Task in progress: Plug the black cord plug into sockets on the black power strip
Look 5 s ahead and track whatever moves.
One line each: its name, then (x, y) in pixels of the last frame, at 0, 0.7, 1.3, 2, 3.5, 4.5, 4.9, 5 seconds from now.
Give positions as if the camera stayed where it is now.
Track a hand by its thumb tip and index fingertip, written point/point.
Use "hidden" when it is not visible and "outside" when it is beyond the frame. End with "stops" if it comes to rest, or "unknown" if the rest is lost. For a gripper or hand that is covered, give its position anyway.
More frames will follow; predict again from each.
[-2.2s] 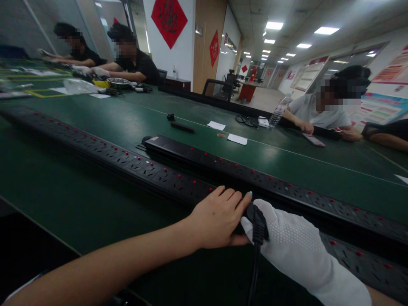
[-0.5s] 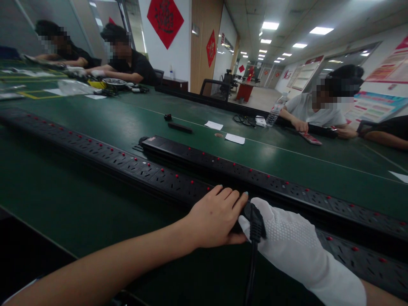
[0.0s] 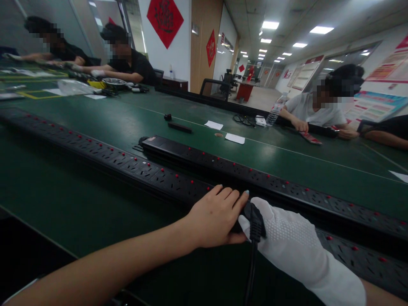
black cord plug: (254, 218) (255, 218) (254, 218) (254, 218) (254, 219) (254, 220) (267, 203) (261, 207)
right hand: (248, 217)/(253, 208) (250, 216)/(254, 207) (249, 216)/(254, 209) (248, 216)/(253, 208) (249, 219)/(252, 206) (247, 215)/(248, 202) (263, 198)/(256, 199) (254, 199)/(252, 202)

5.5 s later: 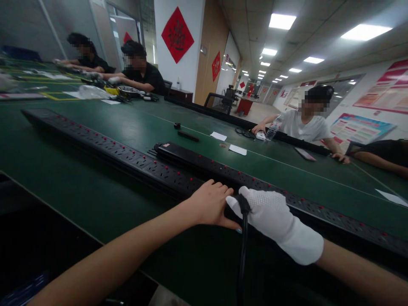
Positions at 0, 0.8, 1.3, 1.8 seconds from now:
left hand: (242, 231)/(234, 195) (237, 226)/(240, 191) stops
right hand: (234, 198)/(243, 198) (232, 201)/(247, 200) (234, 207)/(242, 200) (235, 208)/(245, 202)

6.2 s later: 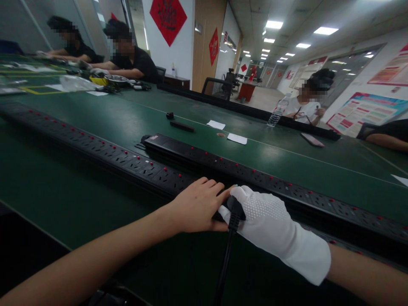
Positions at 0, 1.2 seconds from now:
left hand: (231, 228)/(231, 192) (252, 258)/(272, 217)

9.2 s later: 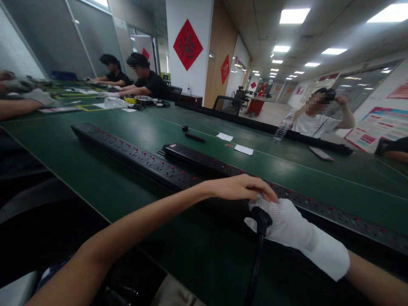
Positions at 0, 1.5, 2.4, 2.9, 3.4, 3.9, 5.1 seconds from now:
black cord plug: (261, 217) (246, 201) (240, 208) stops
left hand: (271, 208)/(287, 207) (234, 229)/(234, 199) (229, 221)/(234, 198) (229, 221)/(239, 196) (229, 221)/(236, 198) (229, 220)/(231, 199) (229, 221)/(231, 199)
right hand: (251, 217)/(252, 209) (235, 198)/(243, 198) (230, 201)/(237, 198) stops

